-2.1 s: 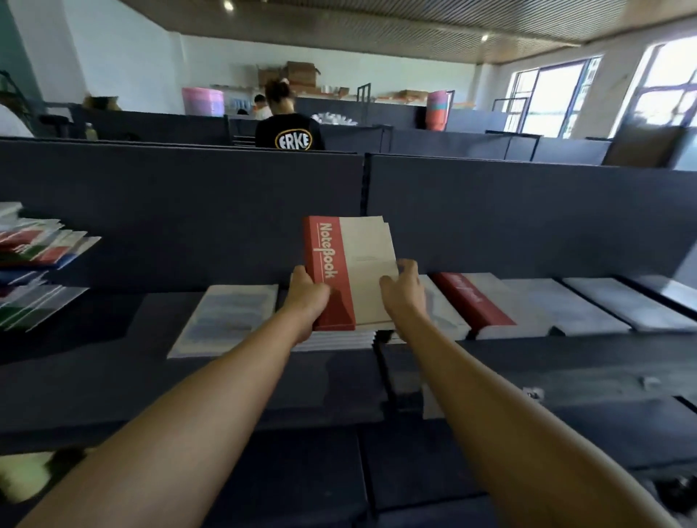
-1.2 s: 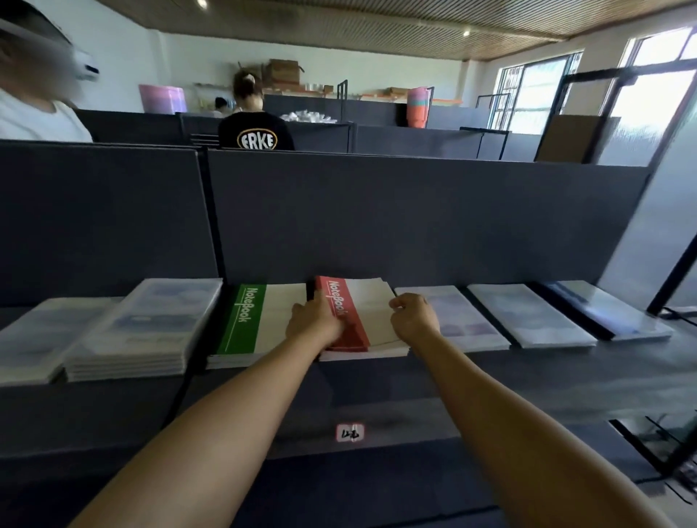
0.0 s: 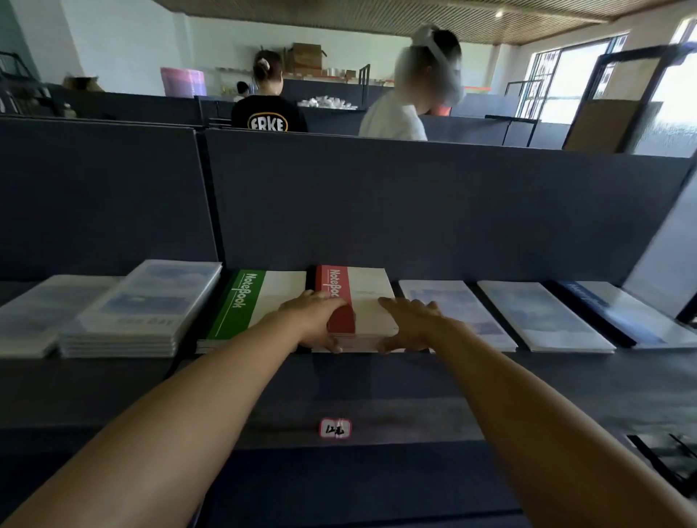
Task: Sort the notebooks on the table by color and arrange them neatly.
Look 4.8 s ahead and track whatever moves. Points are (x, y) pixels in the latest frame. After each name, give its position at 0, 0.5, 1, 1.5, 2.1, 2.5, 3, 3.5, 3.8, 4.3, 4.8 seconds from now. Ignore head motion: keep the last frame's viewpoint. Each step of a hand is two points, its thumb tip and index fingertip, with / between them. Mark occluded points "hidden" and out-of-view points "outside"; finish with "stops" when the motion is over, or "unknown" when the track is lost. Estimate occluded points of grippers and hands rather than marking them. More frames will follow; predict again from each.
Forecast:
left hand: (342, 349)/(346, 296) (351, 324)/(335, 282) (212, 324)/(196, 309) outside outside outside outside outside outside outside outside
right hand: (375, 346)/(380, 295) (355, 320)/(373, 280) (263, 319)/(266, 288) outside outside outside outside outside outside outside outside

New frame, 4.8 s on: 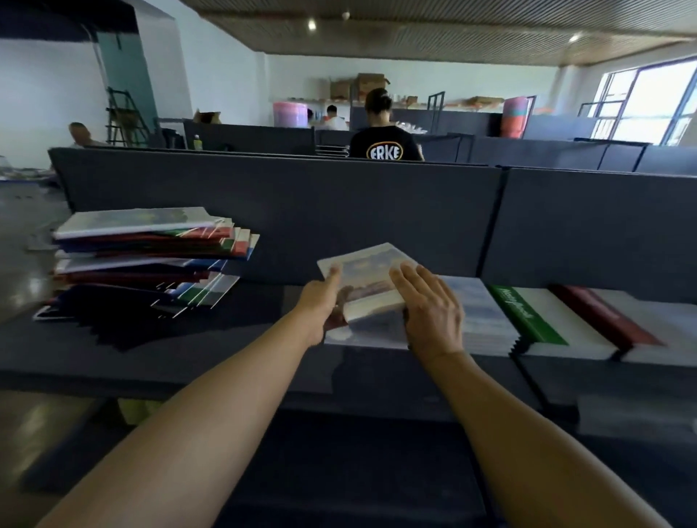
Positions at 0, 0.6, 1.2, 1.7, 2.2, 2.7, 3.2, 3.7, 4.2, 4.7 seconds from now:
purple landscape-cover notebook: (370, 281) (476, 301) (564, 311) outside outside outside outside outside outside outside
left hand: (347, 261)/(350, 290) (444, 307)/(441, 283) (534, 310)/(528, 288) outside outside outside outside outside outside outside
right hand: (418, 297)/(398, 275) (527, 347)/(514, 304) (608, 381)/(597, 334) outside outside outside outside outside outside outside

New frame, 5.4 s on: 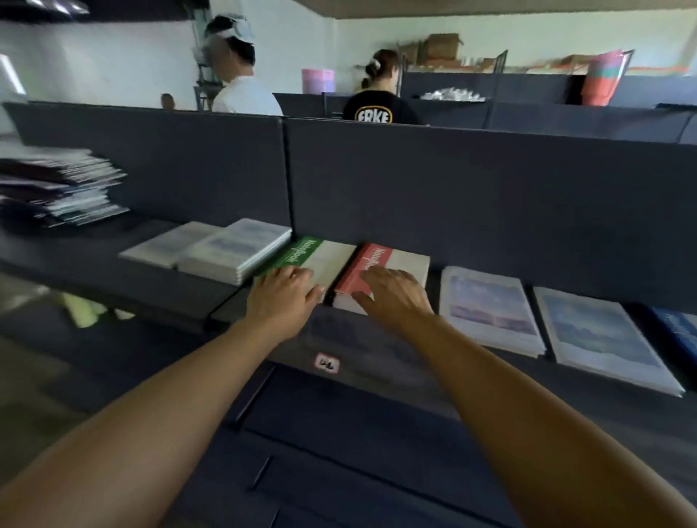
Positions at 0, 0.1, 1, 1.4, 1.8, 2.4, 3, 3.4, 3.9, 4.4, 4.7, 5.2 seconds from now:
blue and yellow landscape-cover notebook: (44, 155) (44, 155) (44, 155) (44, 155) (44, 155) (36, 152) (21, 152) (12, 149) (61, 151) (131, 189) (168, 215) (251, 265)
left hand: (322, 284)/(312, 273) (269, 288)/(259, 278) outside outside outside (7, 158)/(9, 144) (3, 165)/(13, 142) outside/(10, 142) (20, 172)/(23, 145) (105, 210)/(116, 189) (143, 230)/(157, 209) (222, 274)/(245, 270)
right hand: (356, 290)/(361, 272) (307, 290)/(313, 271) (48, 251)/(66, 231) (51, 185)/(66, 172) (31, 161)/(49, 154) (58, 165)/(59, 148) outside/(17, 156) outside (72, 187)/(55, 155) (122, 200)/(127, 189) (155, 232)/(168, 214) (252, 307)/(261, 272)

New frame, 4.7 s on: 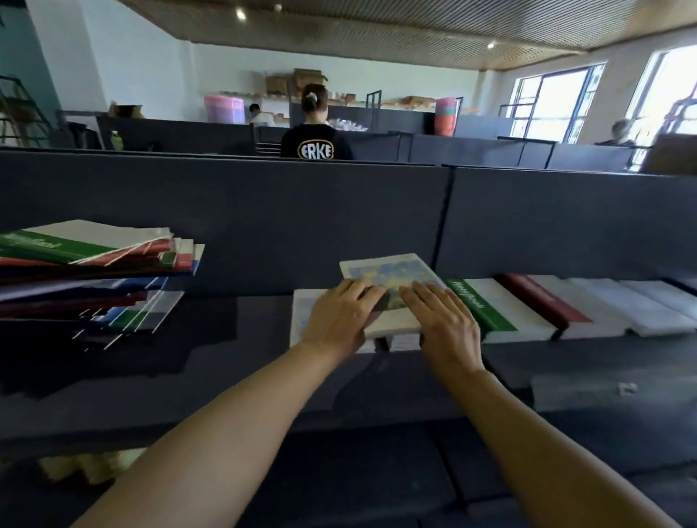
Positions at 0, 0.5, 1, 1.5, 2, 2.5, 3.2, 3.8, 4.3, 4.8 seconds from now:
blue and yellow landscape-cover notebook: (394, 291) (578, 322) outside outside outside outside (684, 299) stops
left hand: (362, 317)/(376, 287) (554, 339)/(567, 329) outside (664, 341)/(694, 322) outside outside outside/(692, 302) (666, 335)/(634, 302) outside/(655, 297) (650, 382)/(598, 371)
right hand: (430, 315)/(407, 290) (629, 361)/(602, 326) outside outside outside outside outside/(688, 304) outside/(692, 303) (694, 320)/(665, 295) (652, 378)/(614, 338)

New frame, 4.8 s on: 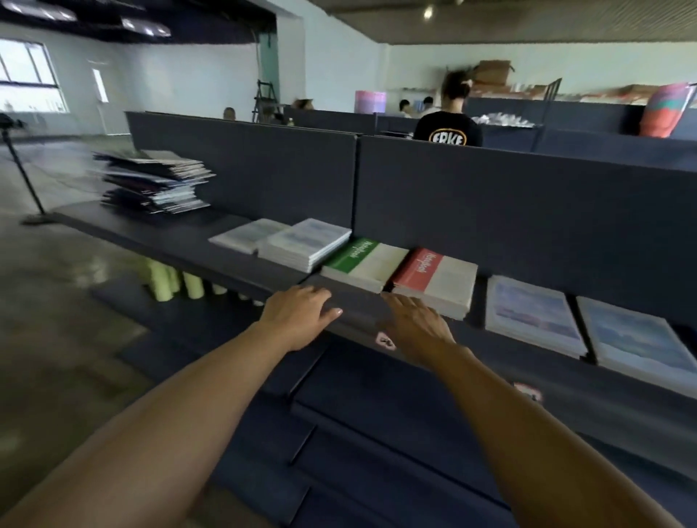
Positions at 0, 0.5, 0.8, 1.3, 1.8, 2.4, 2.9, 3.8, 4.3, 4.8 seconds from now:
green and cream notebook bundle: (158, 157) (158, 157) (158, 157) (158, 157) (158, 157) (148, 153) (190, 164) (308, 213) (334, 246) (334, 246)
red and cream notebook: hidden hidden hidden (164, 173) (164, 173) (157, 172) (191, 180) (310, 221) (325, 245) (326, 248)
left hand: (343, 305)/(331, 294) (165, 289)/(164, 282) (134, 260)/(128, 262) (134, 200)/(129, 196) (133, 179)/(132, 176) (137, 177)/(138, 178) (166, 181)/(170, 184) (280, 220)/(291, 228) (322, 248)/(335, 252) (319, 243)/(329, 249)
right hand: (378, 320)/(384, 288) (222, 294)/(234, 270) (195, 255)/(203, 236) (180, 194)/(186, 178) (157, 176)/(163, 149) (159, 158)/(142, 145) (188, 190)/(180, 167) (301, 247)/(298, 217) (321, 273)/(323, 243) (292, 259)/(329, 247)

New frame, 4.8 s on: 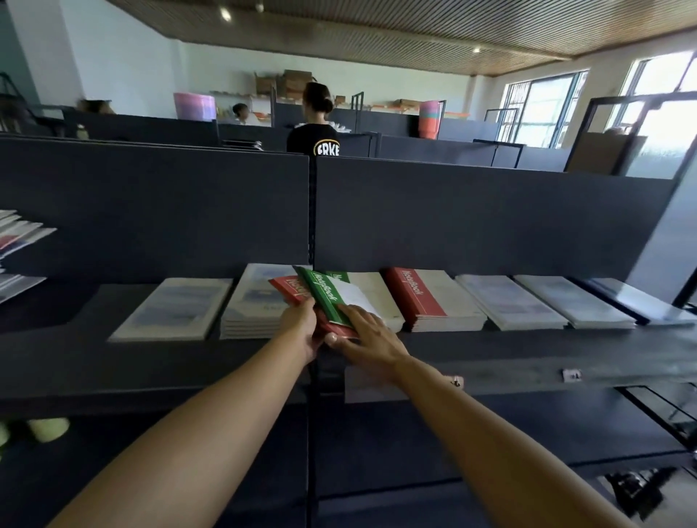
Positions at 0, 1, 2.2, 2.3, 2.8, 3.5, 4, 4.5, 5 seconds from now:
green and cream notebook bundle: (346, 297) (361, 299) (353, 302) (353, 303) (353, 299) (352, 296) (352, 296) hidden hidden
red and cream notebook: (308, 299) (260, 261) (436, 289) (435, 290) (436, 289) (431, 289) hidden hidden hidden
left hand: (315, 297)/(322, 300) (235, 259)/(225, 252) (362, 333)/(363, 294) (361, 332)/(364, 294) (381, 325)/(366, 291) (229, 309)/(212, 291) outside outside outside
right hand: (323, 334)/(337, 300) (341, 329)/(347, 313) (430, 310)/(432, 296) (429, 309)/(431, 298) (423, 309)/(428, 293) (260, 308)/(256, 286) (25, 306)/(31, 282) outside outside

